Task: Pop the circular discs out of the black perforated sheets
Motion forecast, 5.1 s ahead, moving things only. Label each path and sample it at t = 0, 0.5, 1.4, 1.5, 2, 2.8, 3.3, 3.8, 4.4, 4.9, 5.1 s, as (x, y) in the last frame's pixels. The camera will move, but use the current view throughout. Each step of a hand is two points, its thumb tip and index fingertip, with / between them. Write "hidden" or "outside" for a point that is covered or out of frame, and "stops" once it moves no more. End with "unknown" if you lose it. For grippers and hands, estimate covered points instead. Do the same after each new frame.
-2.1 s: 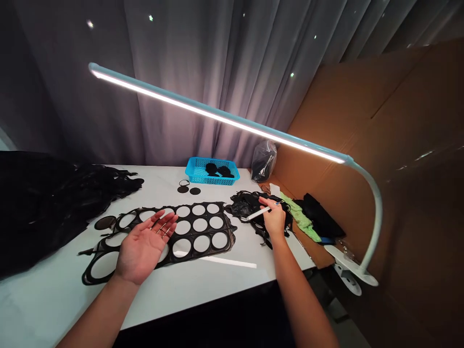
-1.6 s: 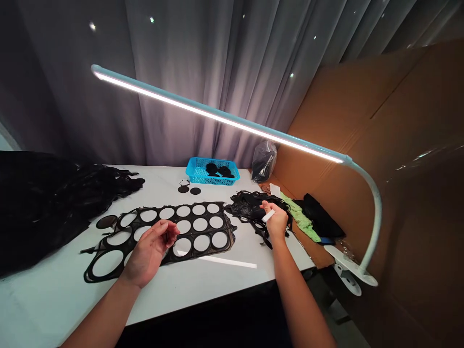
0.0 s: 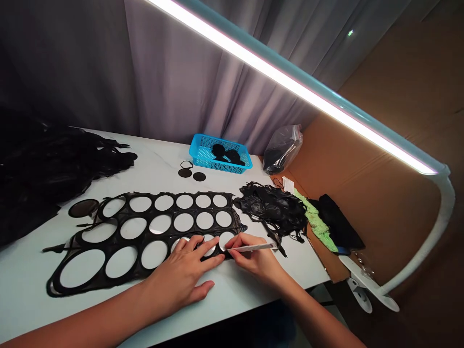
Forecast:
black perforated sheet: (152, 238) (152, 234) (148, 240) (148, 240) (148, 237) (147, 240) (147, 236) (163, 238) (163, 238) (156, 237) (156, 237)
white pen-shaped tool: (250, 248) (259, 215) (238, 235) (236, 249) (240, 192) (237, 199) (252, 169) (236, 177) (221, 199) (218, 201) (219, 203)
left hand: (206, 279)/(226, 259) (201, 281)/(223, 260) (208, 256)/(221, 233) (208, 256)/(221, 233) (211, 236)/(219, 216) (211, 231)/(217, 212) (210, 231)/(217, 213) (188, 171)/(192, 164) (180, 204)/(195, 194) (190, 229)/(200, 216) (190, 229)/(199, 216)
right hand: (232, 250)/(236, 256) (251, 215)/(251, 221) (226, 230)/(223, 233) (227, 227)/(225, 230) (228, 196)/(232, 200) (223, 203)/(223, 207) (241, 173)/(242, 178) (218, 183)/(227, 187) (207, 202)/(209, 206) (206, 205)/(207, 210) (204, 208)/(205, 213)

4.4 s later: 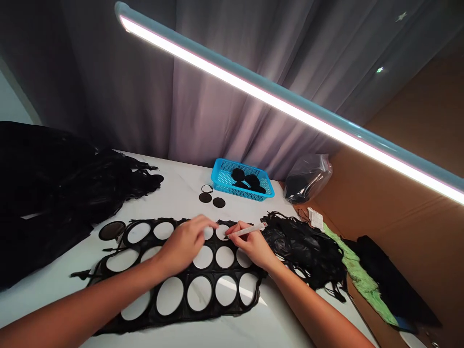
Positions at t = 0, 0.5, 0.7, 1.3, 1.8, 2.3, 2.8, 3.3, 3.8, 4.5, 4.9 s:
black perforated sheet: (181, 271) (176, 267) (176, 267) (174, 268) (174, 272) (173, 269) (174, 273) (174, 273) (175, 273) (175, 274) (172, 279)
white pen-shaped tool: (245, 231) (242, 233) (242, 235) (260, 225) (247, 260) (242, 291) (269, 271) (257, 306) outside (250, 273) (245, 283)
bunch of thin black rings: hidden hidden hidden (183, 251) (183, 264) (181, 265) (178, 287) (177, 292) (177, 292) (151, 324) outside
left hand: (203, 234)/(218, 223) (211, 262)/(222, 247) (210, 263)/(220, 247) (209, 274)/(219, 258) (203, 295)/(222, 273) (200, 294)/(219, 276) (200, 322)/(219, 303) (194, 337)/(222, 313) (195, 334)/(220, 317) outside/(193, 321) outside/(191, 333)
right hand: (230, 234)/(232, 238) (229, 236)/(230, 242) (227, 240)/(227, 245) (246, 226)/(248, 233) (230, 266)/(233, 273) (235, 260)/(234, 268) (245, 273)/(248, 283) (234, 309)/(235, 319) (232, 318)/(223, 329) (224, 276)/(228, 283) (219, 294)/(225, 300)

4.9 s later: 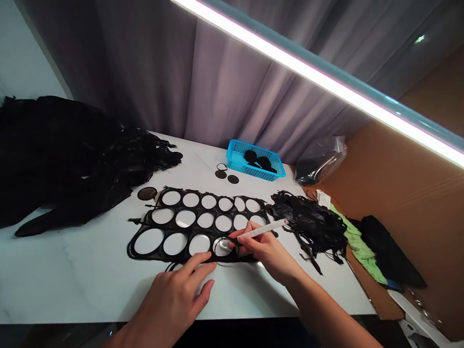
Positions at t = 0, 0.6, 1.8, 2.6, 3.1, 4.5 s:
white pen-shaped tool: (260, 231) (258, 231) (263, 218) (244, 224) (241, 245) (244, 201)
bunch of thin black rings: (173, 268) (202, 248) (179, 261) hidden hidden (188, 218)
left hand: (206, 274)/(215, 264) (203, 239)/(207, 215) (198, 274)/(215, 265) (210, 256)/(219, 235) (209, 256)/(218, 235) (215, 230)/(221, 216)
right hand: (239, 236)/(243, 243) (230, 240)/(235, 246) (254, 213)/(251, 219) (228, 228)/(233, 234) (228, 235)/(224, 239) (230, 207)/(232, 210)

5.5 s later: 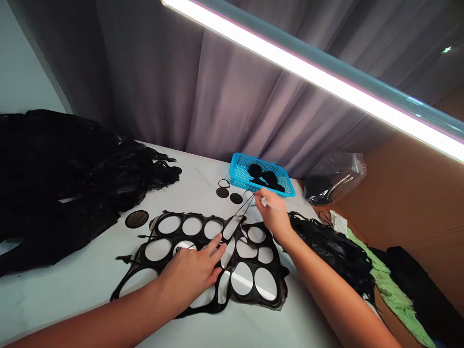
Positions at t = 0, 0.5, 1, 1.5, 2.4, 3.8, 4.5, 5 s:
black perforated sheet: (210, 261) (204, 266) (203, 265) (203, 265) (203, 270) (199, 270) stops
white pen-shaped tool: (262, 201) (233, 222) (230, 232) (227, 246) (210, 229) (196, 215) (187, 231) (187, 231)
bunch of thin black rings: (185, 248) (181, 252) (181, 252) (181, 252) (157, 256) (123, 267) stops
left hand: (213, 267)/(224, 246) (196, 271)/(204, 245) (197, 272)/(205, 246) (196, 272)/(205, 246) (174, 269)/(182, 244) (157, 271)/(161, 243) stops
right hand: (254, 203)/(254, 209) (217, 229)/(224, 231) (213, 239)/(221, 242) (219, 231)/(219, 237) (191, 239)/(200, 239) (171, 222)/(180, 225) (167, 239)/(174, 241) (167, 238)/(175, 240)

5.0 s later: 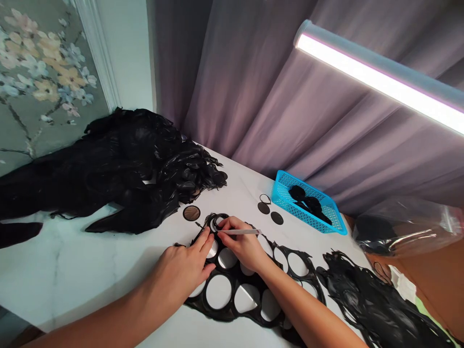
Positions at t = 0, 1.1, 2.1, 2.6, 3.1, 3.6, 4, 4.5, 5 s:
black perforated sheet: (244, 273) (271, 301) (250, 269) (256, 272) (250, 275) (251, 272) (251, 273) (252, 272) (257, 275)
white pen-shaped tool: (239, 232) (301, 243) (278, 274) (301, 228) (266, 253) (255, 267) (254, 273) (249, 283) (303, 220)
bunch of thin black rings: (179, 246) (242, 259) (201, 273) (200, 272) (191, 274) stops
left hand: (205, 260)/(211, 236) (246, 230)/(255, 218) (227, 293)/(242, 277) (223, 298)/(244, 284) (211, 289)/(223, 271) (211, 292)/(221, 273) stops
right hand: (220, 232)/(227, 237) (270, 258)/(279, 258) (257, 274)/(267, 282) (286, 228)/(285, 233) (245, 263)/(252, 268) (235, 271)/(237, 276) (233, 273)/(235, 279) (232, 274)/(233, 280) (284, 215)/(287, 221)

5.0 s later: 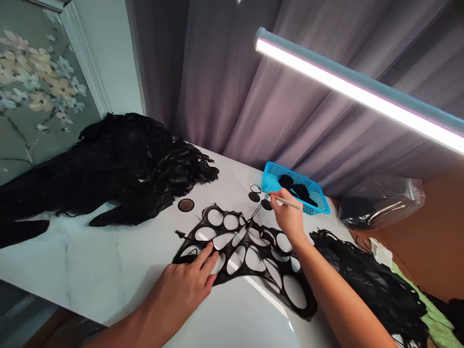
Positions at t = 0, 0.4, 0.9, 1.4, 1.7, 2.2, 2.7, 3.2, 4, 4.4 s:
black perforated sheet: (245, 251) (238, 259) (238, 259) (238, 259) (238, 259) (238, 259) (243, 256) (242, 256) (239, 252) (245, 260)
white pen-shaped tool: (284, 202) (265, 212) (229, 222) (235, 211) (238, 212) (222, 234) (220, 233) (217, 237) (262, 199) (217, 255)
bunch of thin black rings: (188, 257) (188, 247) (184, 247) (174, 242) (172, 240) (183, 234) (156, 252) (154, 255) (154, 257) (137, 295)
left hand: (205, 273)/(216, 257) (189, 214)/(199, 210) (198, 233)/(198, 213) (179, 249)/(195, 214) (182, 232)/(192, 209) (192, 218)/(190, 205) (184, 262)/(196, 246) (185, 263)/(198, 246) (183, 259)/(194, 246) (173, 294)/(183, 280)
right hand: (269, 199)/(271, 205) (238, 226)/(250, 226) (210, 233)/(223, 231) (213, 217)/(226, 220) (212, 218)/(224, 221) (194, 241)/(204, 246) (201, 240)/(209, 244) (201, 243)/(206, 246) (245, 198)/(244, 201) (197, 265)/(200, 270)

